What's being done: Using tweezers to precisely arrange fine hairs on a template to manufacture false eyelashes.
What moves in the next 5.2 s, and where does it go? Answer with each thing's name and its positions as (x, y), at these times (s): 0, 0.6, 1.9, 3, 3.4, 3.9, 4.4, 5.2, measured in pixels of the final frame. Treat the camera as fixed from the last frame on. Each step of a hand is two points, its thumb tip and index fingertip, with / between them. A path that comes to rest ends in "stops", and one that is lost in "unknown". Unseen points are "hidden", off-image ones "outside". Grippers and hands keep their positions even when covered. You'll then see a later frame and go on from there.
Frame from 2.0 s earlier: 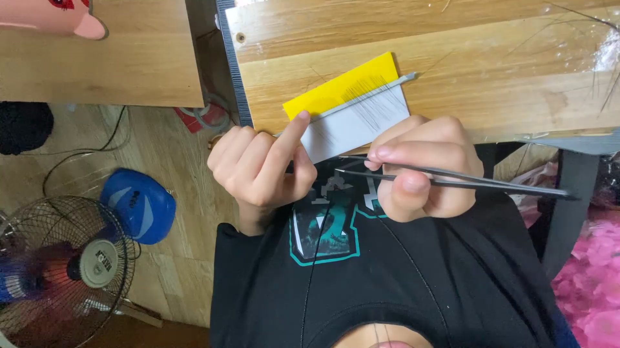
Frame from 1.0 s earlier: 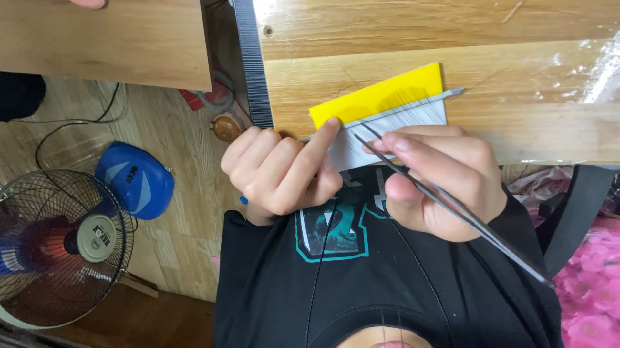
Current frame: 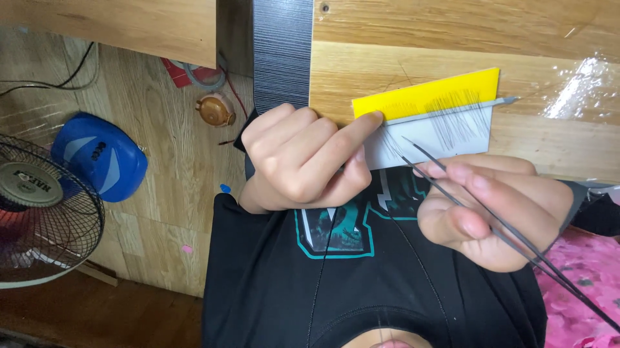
black tweezers: (509, 235) (521, 239) (543, 251) (550, 238) (525, 215) (516, 210) (507, 205) (501, 200)
left hand: (354, 145)/(374, 117) (352, 130)/(371, 117) (348, 98)/(369, 106) (355, 108)/(326, 131) (319, 156)/(305, 160) (276, 180)/(279, 169) (290, 212)/(317, 160) (306, 182)/(330, 143)
right hand: (475, 203)/(472, 172) (511, 231)/(506, 193) (512, 233)/(502, 201) (493, 208)/(504, 176) (465, 190)/(473, 149) (451, 180)/(458, 150) (469, 169)/(474, 153) (482, 177)/(467, 159)

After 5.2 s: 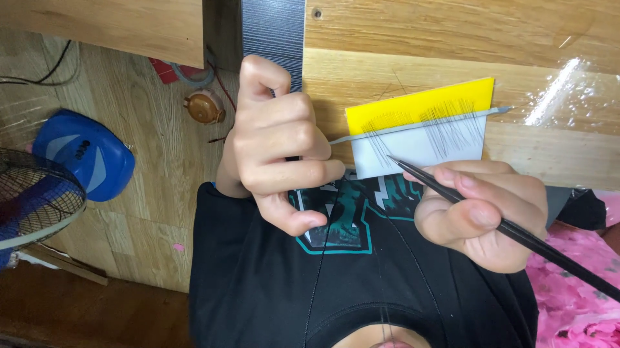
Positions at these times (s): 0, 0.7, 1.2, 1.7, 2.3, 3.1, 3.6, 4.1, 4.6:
black tweezers: (506, 227) (505, 223) (507, 226) (503, 226) (499, 221) (502, 238) (528, 250) outside outside
left hand: (314, 214)/(335, 167) (320, 206)/(340, 160) (318, 201)/(336, 157) (317, 198)/(335, 156) (327, 197)/(369, 145) (340, 198)/(374, 124) (343, 239)/(394, 143) (327, 223)/(351, 157) (314, 204)/(367, 126)
right hand: (487, 205)/(471, 183) (485, 199)/(474, 182) (493, 208)/(471, 187) (495, 217)/(470, 190) (494, 207)/(465, 181) (504, 245)/(480, 202) (546, 278)/(514, 226) outside outside

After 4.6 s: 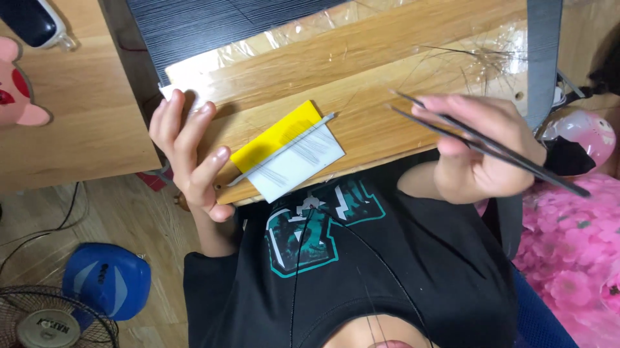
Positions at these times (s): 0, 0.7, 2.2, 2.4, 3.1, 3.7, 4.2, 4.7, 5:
black tweezers: (487, 146) (468, 77) (442, 93) (444, 94) (442, 81) (445, 84) (452, 96) (452, 110) (446, 104)
left hand: (223, 220)/(226, 148) (234, 210)/(234, 143) (234, 207)/(236, 141) (233, 206)/(236, 142) (234, 205)/(237, 142) (236, 202)/(238, 142) stops
right hand: (444, 139)/(454, 101) (410, 95)/(398, 80) (365, 112)/(368, 86) (368, 113)/(367, 85) (357, 100)/(365, 79) (365, 101)/(370, 86) (391, 111)/(391, 83) (413, 113)/(405, 93) (398, 106)/(400, 83)

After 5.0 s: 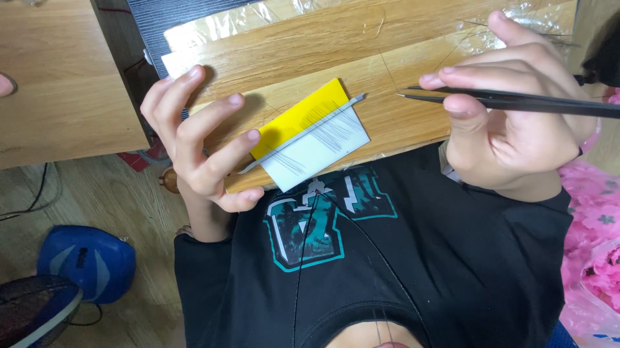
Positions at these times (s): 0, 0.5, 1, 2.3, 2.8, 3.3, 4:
black tweezers: (512, 102) (500, 140) (531, 91) (416, 193) (403, 185) (393, 184) (390, 180)
fine dark hair strand: (388, 71) (388, 73) hidden (278, 166) (282, 161) (276, 162) (275, 160)
left hand: (251, 198)/(253, 131) (245, 210)/(254, 131) (256, 214)/(257, 127) (200, 231)/(151, 164) (207, 233)/(234, 176) (221, 230)/(201, 179) (205, 227)/(204, 174)
right hand: (459, 101)/(448, 73) (436, 107)/(442, 87) (492, 60)/(476, 54) (379, 180)/(364, 165) (373, 172)/(360, 162) (361, 171)/(350, 161) (362, 168)/(352, 160)

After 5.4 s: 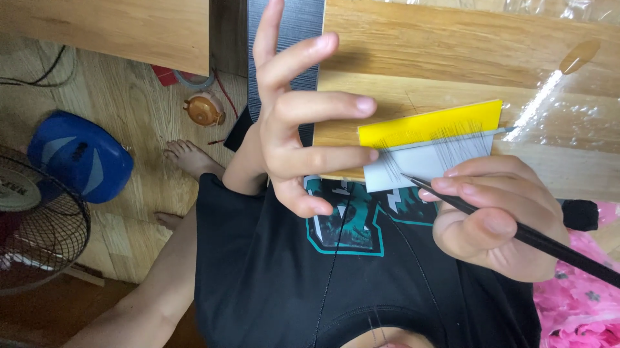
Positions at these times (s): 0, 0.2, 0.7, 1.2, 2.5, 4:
black tweezers: (521, 232) (518, 233) (518, 235) (554, 295) outside hidden
left hand: (309, 210)/(376, 157) (306, 214)/(383, 155) (322, 223)/(389, 154) (308, 212)/(361, 175) (362, 265)/(404, 176) (406, 243)/(423, 166)
right hand: (499, 213)/(467, 191) (502, 214)/(466, 192) (497, 216)/(463, 192) (507, 294)/(474, 235) outside unknown

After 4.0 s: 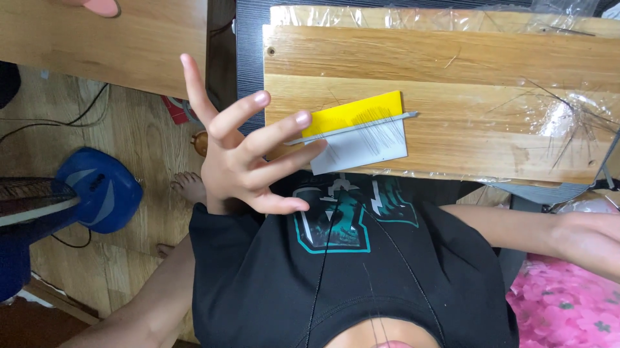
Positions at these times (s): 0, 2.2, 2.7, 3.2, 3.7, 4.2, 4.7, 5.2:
black tweezers: hidden hidden hidden (615, 229) outside outside outside outside
left hand: (309, 206)/(328, 148) (311, 189)/(313, 142) (316, 187)/(316, 138) (275, 216)/(294, 149) (279, 203)/(280, 142) (289, 203)/(295, 142) (284, 202)/(292, 144) (283, 202)/(291, 146)

